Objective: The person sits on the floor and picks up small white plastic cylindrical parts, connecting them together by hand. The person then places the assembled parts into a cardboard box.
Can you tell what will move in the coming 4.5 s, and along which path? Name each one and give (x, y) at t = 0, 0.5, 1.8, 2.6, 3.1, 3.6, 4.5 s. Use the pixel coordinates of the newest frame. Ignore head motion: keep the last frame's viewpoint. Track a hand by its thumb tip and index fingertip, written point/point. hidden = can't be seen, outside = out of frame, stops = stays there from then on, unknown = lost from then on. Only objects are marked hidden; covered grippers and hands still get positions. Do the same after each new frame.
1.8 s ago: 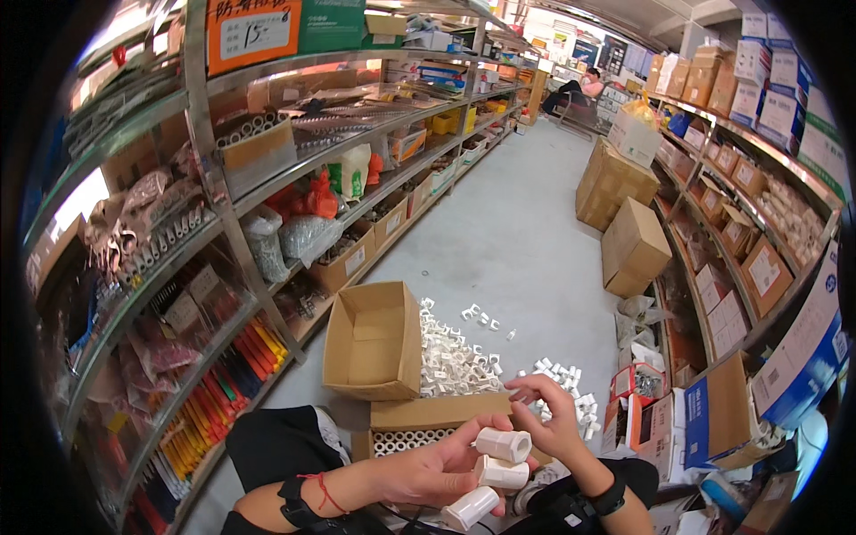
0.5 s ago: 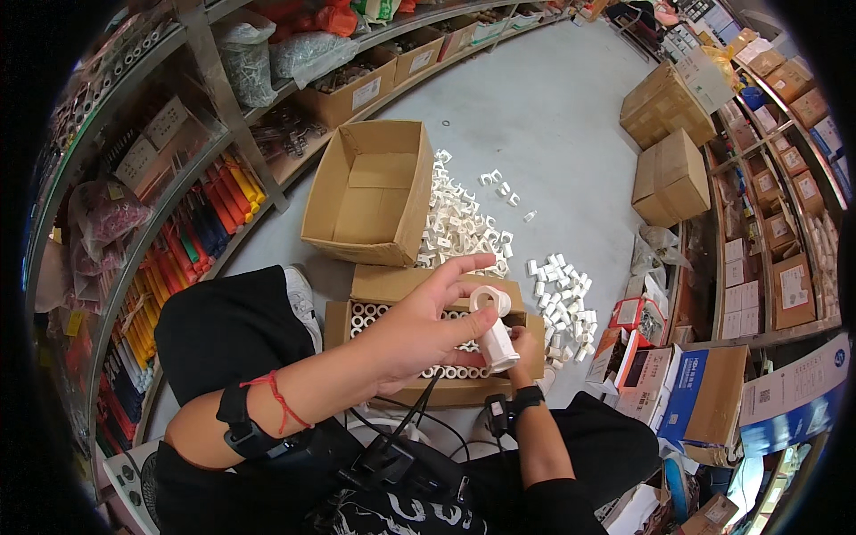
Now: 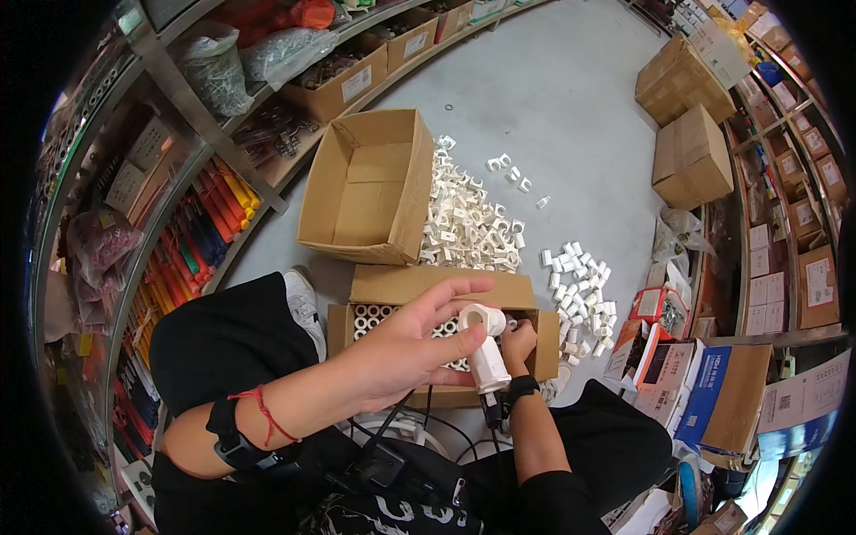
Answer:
white plastic pipe coupling: (488, 364) (490, 353) (505, 280) (502, 337) (498, 333) (502, 329) hidden
white plastic pipe coupling: (481, 321) (485, 311) (466, 256) (450, 279) (456, 284) (460, 286) (483, 279)
left hand: (486, 325)/(489, 289) (489, 315)/(491, 287) (469, 264)/(457, 238) (453, 282)/(451, 263) (465, 286)/(461, 270) (468, 287)/(463, 273) (485, 283)/(481, 262)
right hand: (510, 324)/(517, 325) (500, 320)/(505, 322) (520, 286)/(513, 282) (510, 330)/(499, 337) (503, 331)/(499, 337) (499, 330)/(501, 330) (501, 283)/(489, 260)

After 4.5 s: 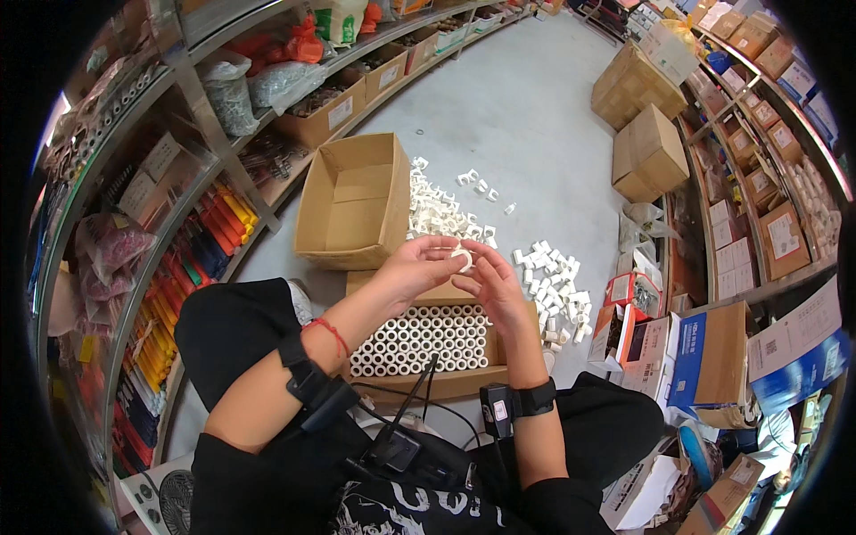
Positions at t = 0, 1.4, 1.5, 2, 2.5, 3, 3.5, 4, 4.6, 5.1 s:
white plastic pipe coupling: (461, 258) (481, 342) (484, 340) (487, 336) hidden hidden hidden hidden hidden hidden
left hand: (463, 257)/(459, 245) (455, 282)/(446, 273) (455, 282)/(447, 273) (458, 283)/(450, 272) (449, 277)/(447, 265) (449, 258)/(448, 252) (508, 312)/(513, 301) (479, 321)/(482, 298) (493, 315)/(489, 302) (543, 283)/(531, 267)
right hand: (477, 260)/(465, 246) (482, 339)/(483, 338) (483, 338)/(483, 337) (481, 336)/(492, 335) (510, 328)/(526, 322) (491, 339)/(493, 342) (482, 343)/(489, 346) (483, 346)/(490, 348) (484, 345)/(491, 348) (490, 343)/(495, 347)

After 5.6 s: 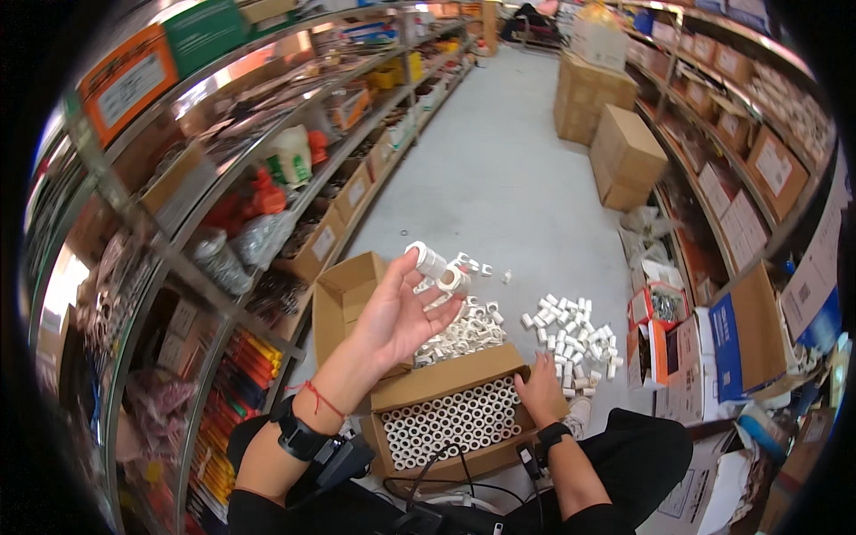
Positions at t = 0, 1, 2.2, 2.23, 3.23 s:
white plastic pipe coupling: (425, 258) (445, 385) (452, 399) (451, 398) (448, 393)
white plastic pipe coupling: (452, 280) (466, 365) (469, 391) (469, 389) (466, 383)
left hand: (414, 250)/(450, 263) (418, 355)/(471, 383) (432, 384)/(475, 398) (437, 382)/(475, 393) (450, 379)/(474, 395)
right hand: (519, 375)/(539, 353) (470, 372)/(456, 346) (471, 410)/(454, 374) (471, 406)/(457, 371) (476, 398)/(466, 363)

